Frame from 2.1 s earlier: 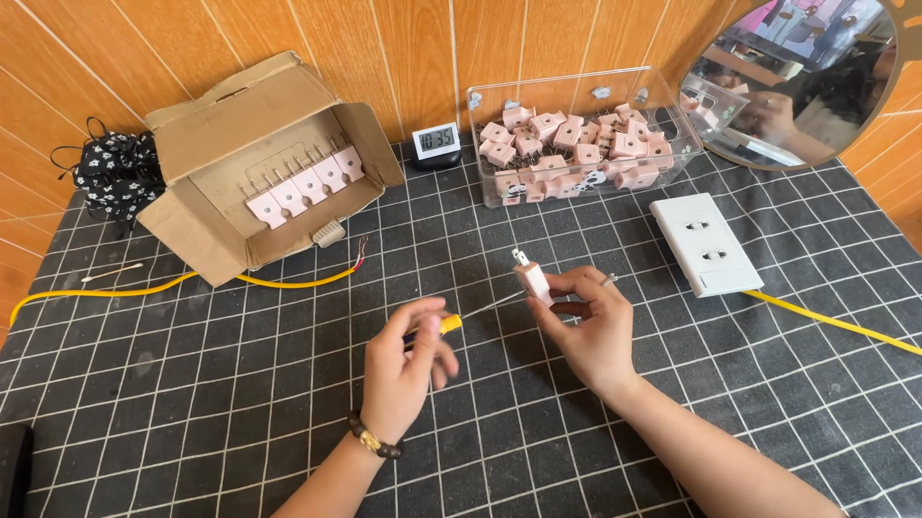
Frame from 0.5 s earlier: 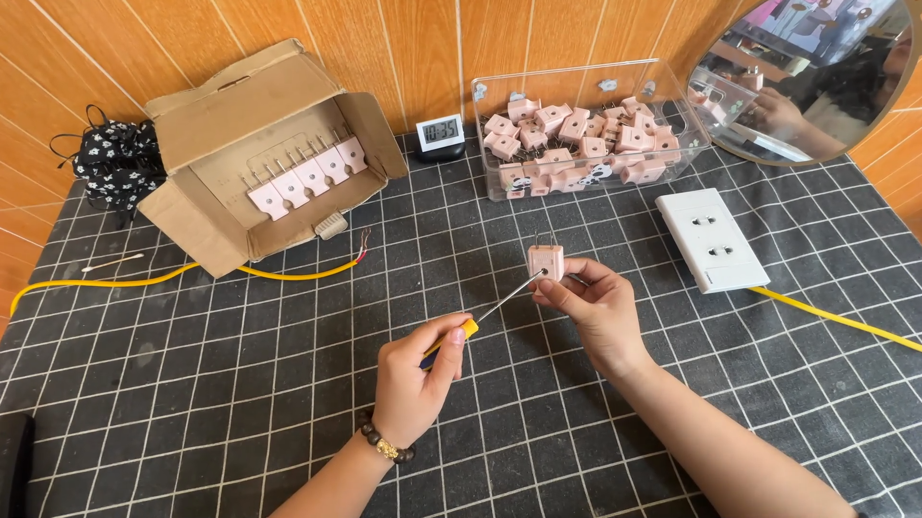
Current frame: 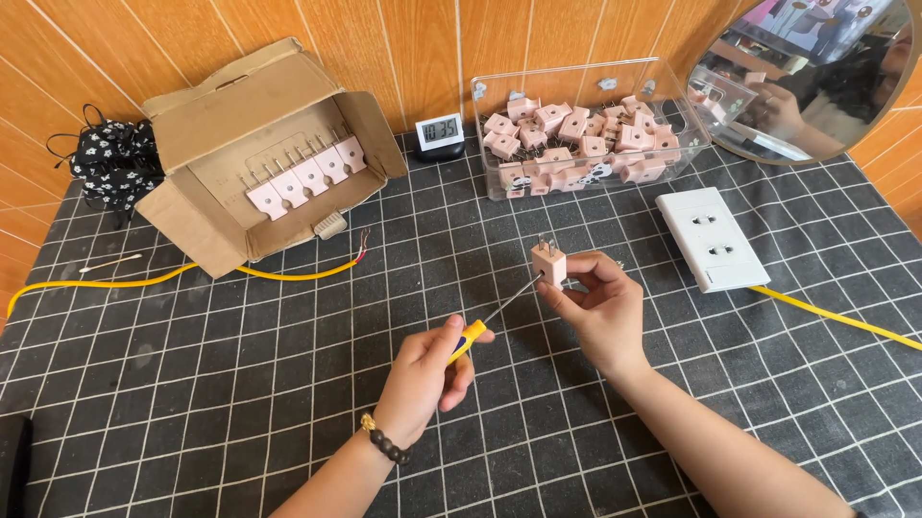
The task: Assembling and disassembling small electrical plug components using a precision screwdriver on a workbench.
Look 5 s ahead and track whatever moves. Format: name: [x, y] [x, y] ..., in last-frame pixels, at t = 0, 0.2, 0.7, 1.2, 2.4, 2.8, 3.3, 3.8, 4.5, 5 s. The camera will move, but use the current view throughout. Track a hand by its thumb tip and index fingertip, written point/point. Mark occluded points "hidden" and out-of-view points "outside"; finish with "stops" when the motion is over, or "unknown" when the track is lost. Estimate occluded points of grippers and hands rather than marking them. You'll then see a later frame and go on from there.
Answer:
pink two-pin plug: [549, 265] [548, 266] [548, 271] [549, 281] [561, 259] [556, 261] [553, 268] [545, 275] [536, 291] [536, 281]
left hand: [456, 315]/[496, 339] [458, 320]/[494, 339] [468, 336]/[479, 317] [471, 342]/[477, 325] [465, 336]/[488, 327] [472, 340]/[509, 359] [469, 336]/[494, 371] [475, 344]/[504, 342] [467, 346]/[477, 332] [464, 329]/[488, 362]
right hand: [544, 289]/[558, 271] [544, 291]/[557, 274] [545, 291]/[556, 274] [545, 302]/[562, 283] [547, 285]/[555, 264] [547, 286]/[546, 262] [538, 294]/[558, 282] [541, 297]/[554, 285] [536, 310]/[549, 306] [536, 296]/[546, 280]

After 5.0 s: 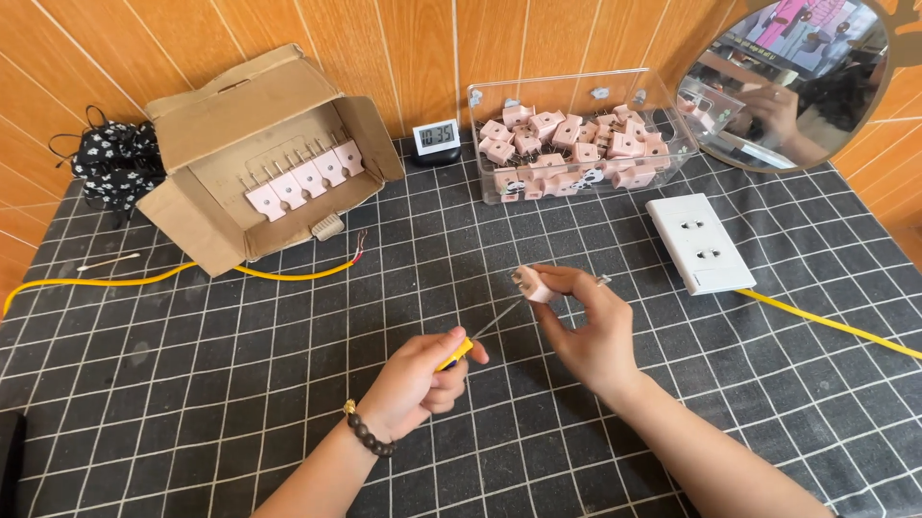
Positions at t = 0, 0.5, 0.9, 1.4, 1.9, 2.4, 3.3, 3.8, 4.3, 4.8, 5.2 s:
yellow and blue screwdriver: [468, 342] [462, 333] [457, 319] [454, 317] [460, 327] [460, 318] [460, 327] [450, 318] [455, 320] stops
pink two-pin plug: [532, 283] [529, 284] [534, 279] [534, 279] [537, 279] [539, 277] [536, 279] [549, 271] [480, 350] hidden hidden
left hand: [461, 331]/[484, 363] [471, 342]/[470, 331] [454, 330]/[458, 330] [451, 327]/[441, 318] [436, 323]/[458, 321] [453, 332]/[461, 323] [438, 326]/[453, 314] [444, 328]/[452, 326] [484, 366]/[479, 339] [243, 197]/[252, 199] [259, 198]/[257, 208]
right hand: [532, 299]/[541, 283] [522, 301]/[529, 286] [530, 296]/[538, 275] [528, 300]/[536, 280] [529, 298]/[539, 279] [530, 297]/[541, 277] [530, 298]/[538, 278] [540, 289]/[557, 276] [487, 369]/[483, 339] [486, 375]/[477, 361] [484, 377]/[478, 369]

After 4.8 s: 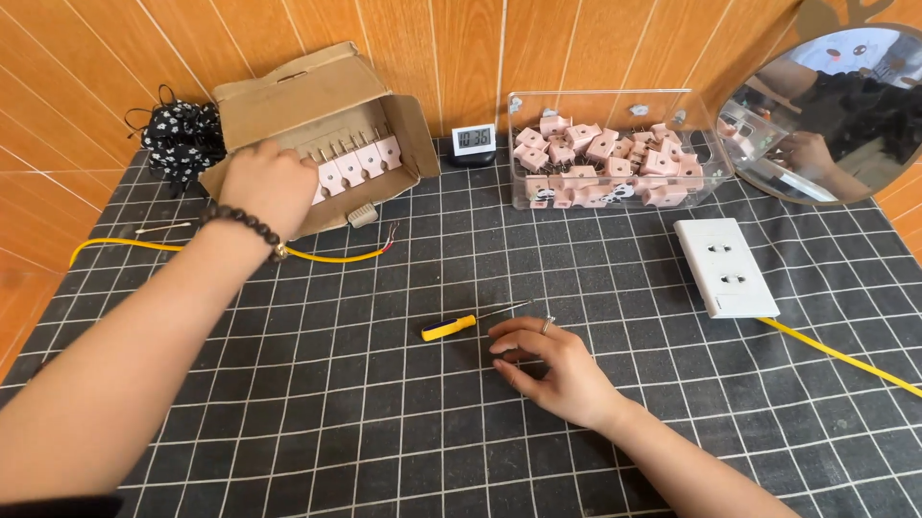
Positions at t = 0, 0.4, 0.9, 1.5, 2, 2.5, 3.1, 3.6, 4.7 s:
yellow and blue screwdriver: [470, 321] [470, 321] [470, 321] [470, 321] [470, 321] [470, 321] [451, 247] [476, 303] [474, 303]
pink two-pin plug: [533, 158] [533, 158] [533, 158] hidden hidden [566, 295] [552, 301] [568, 272] [561, 274]
left hand: [292, 177]/[299, 180] [304, 179]/[301, 189] [328, 172]/[334, 185] [558, 131]/[560, 138] [561, 113]/[558, 127] [536, 317]/[554, 293] [427, 264]/[440, 254] [473, 314]/[479, 292] [465, 304]/[475, 292]
right hand: [500, 367]/[493, 353] [498, 368]/[493, 360] [496, 370]/[491, 361] [500, 363]/[500, 357] [514, 344]/[513, 336] [562, 296]/[531, 272] [532, 310]/[556, 266] [581, 267]/[551, 255] [553, 292]/[541, 268]

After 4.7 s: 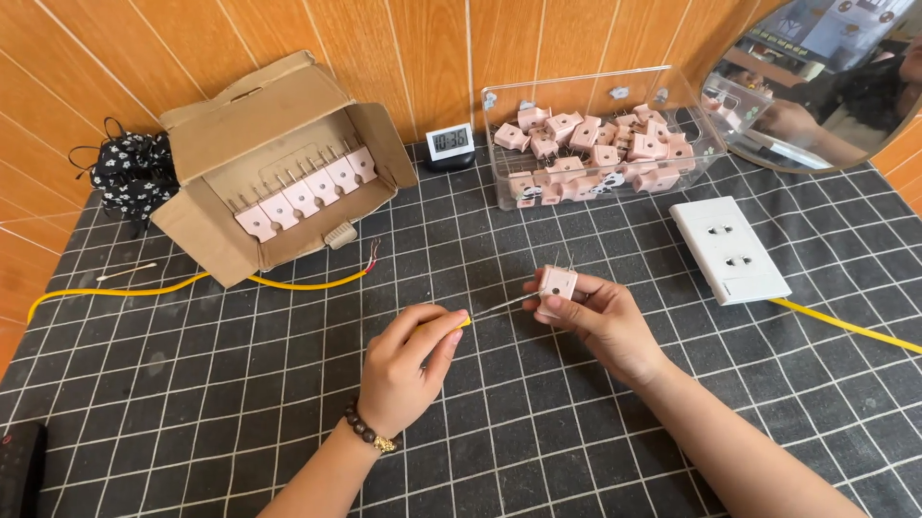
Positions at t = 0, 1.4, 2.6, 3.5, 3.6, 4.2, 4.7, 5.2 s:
yellow and blue screwdriver: [467, 319] [472, 329] [470, 334] [472, 335] [479, 333] [477, 331] [465, 327] [473, 328]
left hand: [454, 329]/[464, 315] [461, 344]/[473, 319] [468, 347]/[470, 323] [475, 347]/[478, 327] [476, 357]/[479, 318] [456, 335]/[478, 328] [450, 329]/[465, 320] [469, 345]/[472, 318]
right hand: [550, 303]/[533, 277] [562, 299]/[549, 281] [552, 295]/[544, 295] [546, 303]/[532, 286] [556, 292]/[540, 278] [553, 292]/[537, 281] [547, 304]/[526, 294] [558, 293]/[535, 279]

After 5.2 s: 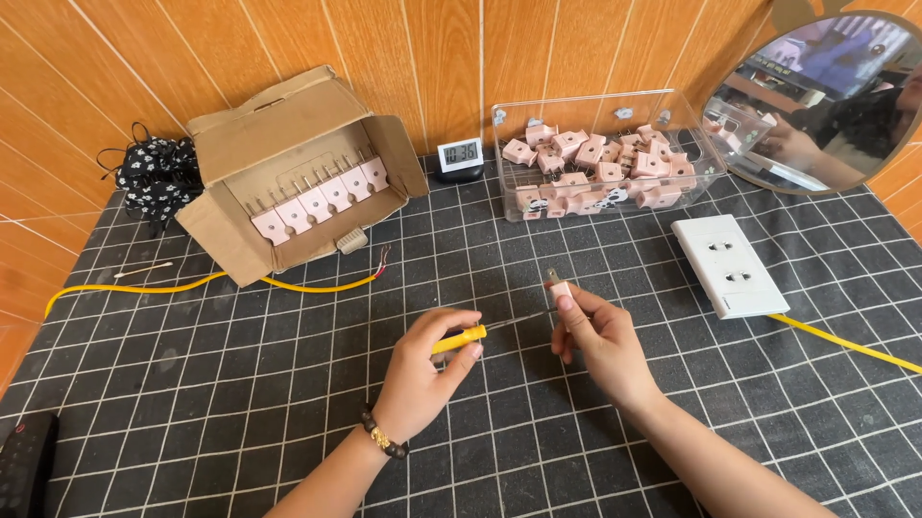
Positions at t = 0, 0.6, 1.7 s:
left hand: [477, 347]/[480, 321] [470, 343]/[479, 318] [461, 333]/[479, 333]

